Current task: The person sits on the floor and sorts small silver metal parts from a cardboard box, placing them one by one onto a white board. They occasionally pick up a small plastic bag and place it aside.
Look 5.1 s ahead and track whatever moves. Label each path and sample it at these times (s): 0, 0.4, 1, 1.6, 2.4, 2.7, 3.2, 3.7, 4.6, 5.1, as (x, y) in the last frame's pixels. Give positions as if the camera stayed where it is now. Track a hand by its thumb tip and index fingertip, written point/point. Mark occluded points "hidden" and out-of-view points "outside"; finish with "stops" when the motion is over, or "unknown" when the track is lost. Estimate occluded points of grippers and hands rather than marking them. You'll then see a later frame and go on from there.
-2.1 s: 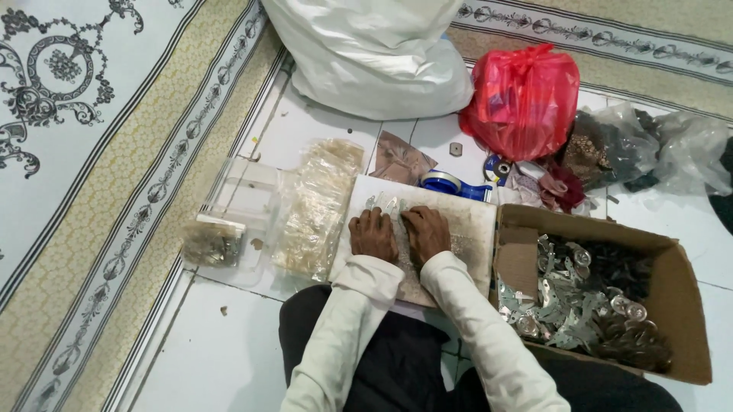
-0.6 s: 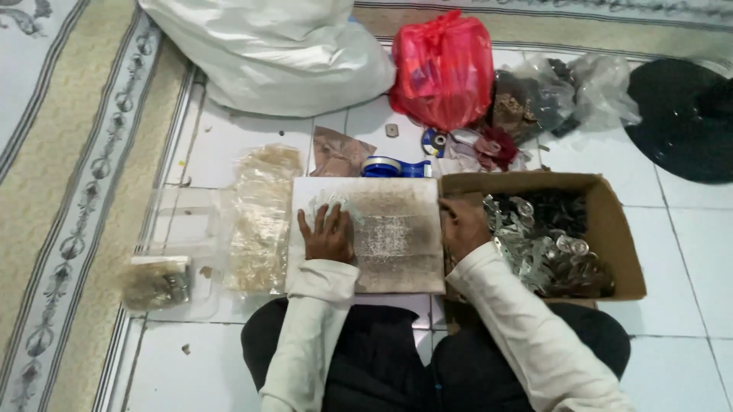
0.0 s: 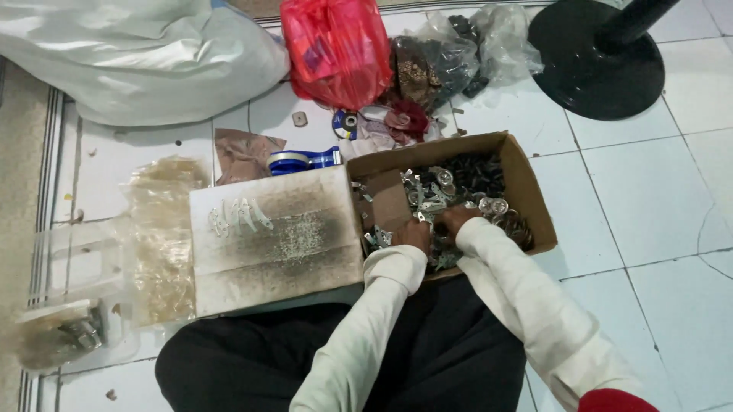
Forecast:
flat silver metal lever: hidden hidden (420, 228) (417, 216) (389, 218) (312, 213) (268, 210) stops
flat silver metal lever: hidden hidden (432, 208) (445, 188) (409, 207) (340, 212) (275, 203) (272, 205) stops
left hand: (422, 238)/(420, 233) (425, 240)/(429, 239) (423, 230)/(426, 226) (418, 218)/(415, 210) (393, 218)/(388, 208) (316, 212)/(309, 203) (269, 208)/(263, 203) (264, 216)/(264, 212) (422, 243)/(421, 241) (422, 240)/(420, 238)
right hand: (443, 240)/(440, 228) (435, 234)/(437, 224) (433, 207)/(431, 201) (445, 192)/(446, 188) (410, 214)/(407, 197) (339, 220)/(333, 200) (280, 203)/(272, 191) (279, 209)/(271, 194) (450, 249)/(439, 240) (452, 257)/(450, 249)

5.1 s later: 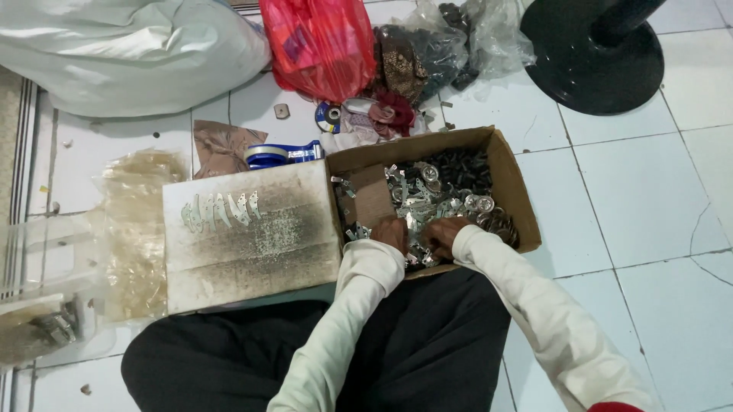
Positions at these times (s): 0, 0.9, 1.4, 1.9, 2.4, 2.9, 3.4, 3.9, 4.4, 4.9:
flat silver metal lever: hidden (338, 222) (279, 208) (273, 199) (266, 202) stops
flat silver metal lever: hidden (348, 220) (302, 201) (279, 192) (274, 197) stops
flat silver metal lever: hidden hidden hidden hidden hidden hidden hidden (413, 220) (413, 205) (414, 203)
left hand: (404, 238)/(402, 235) (336, 221)/(338, 211) (281, 210)/(278, 202) (270, 201)/(274, 196) (345, 210)/(350, 200) (403, 242)/(400, 233) (408, 244)/(399, 236) (395, 229)/(396, 226) (411, 221)/(404, 213) (408, 219)/(398, 213)
right hand: (435, 256)/(433, 247) (343, 218)/(344, 217) (301, 210)/(303, 199) (280, 201)/(280, 195) (390, 201)/(384, 195) (423, 235)/(414, 220) (425, 236)/(421, 223) (416, 234)/(415, 222) (416, 212)/(419, 205) (414, 209)/(419, 199)

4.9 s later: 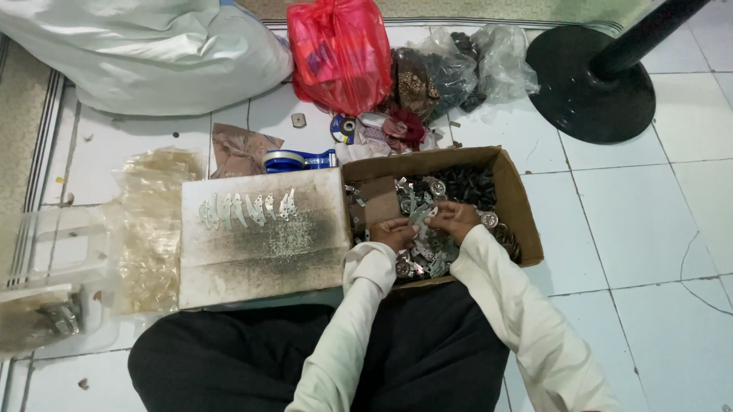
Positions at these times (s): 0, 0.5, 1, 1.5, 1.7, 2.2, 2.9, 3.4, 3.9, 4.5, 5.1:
flat silver metal lever: (413, 223) (414, 219) (328, 199) (292, 205) (290, 203) (293, 201) (302, 200) stops
flat silver metal lever: (426, 213) (428, 208) (350, 204) (314, 201) stops
flat silver metal lever: hidden hidden (362, 192) (322, 183) (321, 184) (324, 189) (322, 198) stops
flat silver metal lever: hidden hidden hidden hidden hidden hidden hidden hidden hidden (425, 226) (428, 211)
left hand: (420, 228)/(409, 222) (417, 213)/(415, 215) (327, 211)/(324, 209) (303, 215)/(298, 211) (301, 213)/(298, 210) (303, 214)/(297, 214) (342, 225)/(341, 220) (418, 250)/(421, 242) (416, 241)/(415, 236) (413, 239)/(418, 231) (413, 219)/(411, 215)
right hand: (427, 219)/(431, 209) (429, 208)/(434, 211) (352, 200)/(358, 197) (316, 189)/(321, 184) (313, 189)/(318, 185) (320, 193)/(322, 182) (411, 197)/(408, 187) (440, 240)/(432, 229) (429, 241)/(423, 228) (424, 235)/(421, 222) (427, 219)/(429, 214)

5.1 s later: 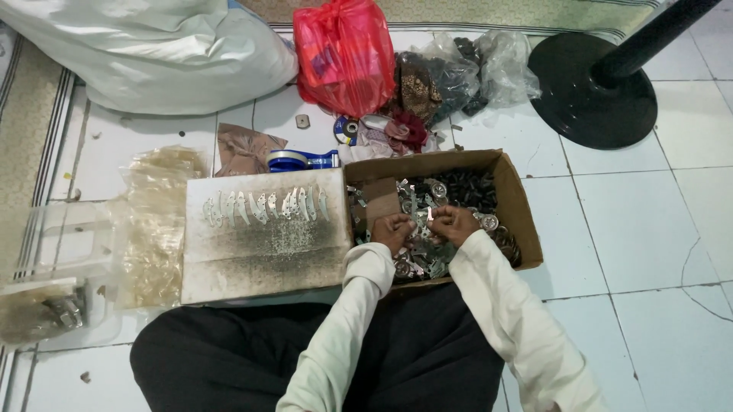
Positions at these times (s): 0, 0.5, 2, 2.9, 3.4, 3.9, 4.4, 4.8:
flat silver metal lever: (412, 224) (414, 225) (419, 226) (422, 230) (404, 219) (306, 229) (251, 238) (237, 242)
flat silver metal lever: (429, 215) (434, 214) (429, 216) (426, 216) (416, 212) (311, 220) (244, 242) (250, 232)
left hand: (414, 224)/(412, 219) (410, 223)/(409, 217) (417, 221)/(421, 217) (424, 230)/(422, 223) (408, 224)/(401, 215) (294, 234)/(294, 225) (235, 238)/(233, 233) (227, 241)/(221, 236)
right hand: (428, 224)/(430, 218) (430, 222)/(433, 215) (427, 220)/(429, 218) (424, 221)/(424, 214) (413, 216)/(415, 211) (309, 218)/(313, 217) (242, 235)/(246, 234) (247, 237)/(258, 225)

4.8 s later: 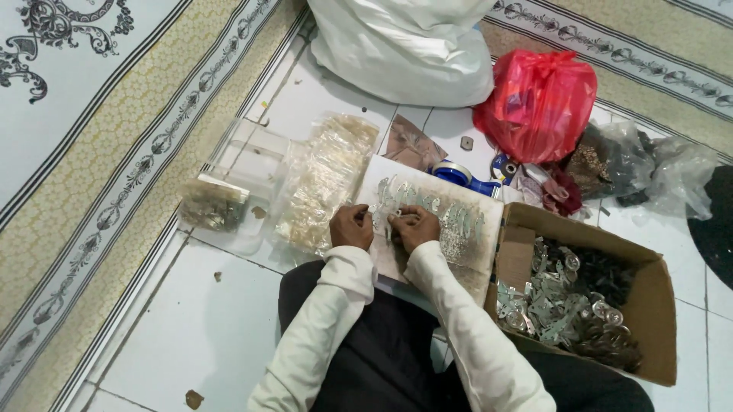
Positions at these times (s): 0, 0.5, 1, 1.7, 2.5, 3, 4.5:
left hand: (369, 214)/(366, 207) (381, 222)/(378, 217) (390, 222)/(389, 218) (528, 304)/(528, 292) (544, 295)/(540, 286) (531, 293)/(531, 278) (557, 276)/(543, 266)
right hand: (389, 218)/(398, 212) (389, 219)/(398, 207) (507, 261)/(511, 250) (553, 307)/(544, 288) (576, 290)/(571, 285) (546, 288)/(551, 288) (558, 275)/(561, 270)

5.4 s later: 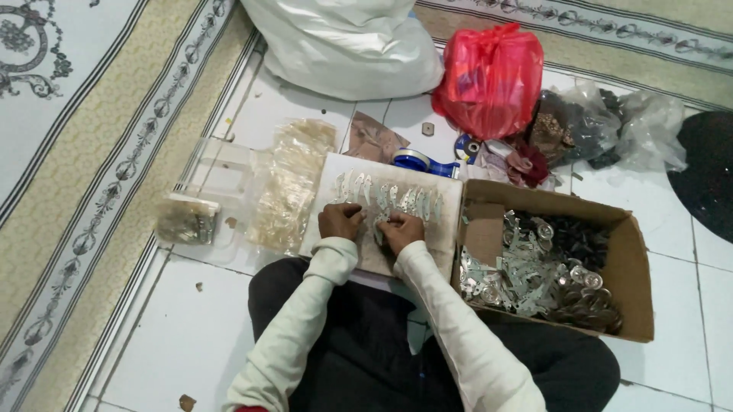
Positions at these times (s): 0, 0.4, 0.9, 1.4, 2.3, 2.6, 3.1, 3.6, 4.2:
flat silver metal lever: (381, 221) (367, 218) (373, 219) stops
left hand: (363, 214)/(360, 205) (357, 211)/(358, 205) (358, 219)/(359, 213) (424, 239)/(426, 238) (509, 271)/(507, 265) (515, 273)/(516, 259) (521, 271)/(517, 273) (514, 259)/(518, 258) (517, 250)/(518, 250)
right hand: (380, 222)/(386, 219) (370, 220)/(374, 213) (375, 222)/(379, 213) (467, 226)/(472, 219) (525, 275)/(523, 264) (526, 277)/(523, 266) (524, 283)/(519, 276) (527, 289)/(521, 285) (527, 263)/(527, 259)

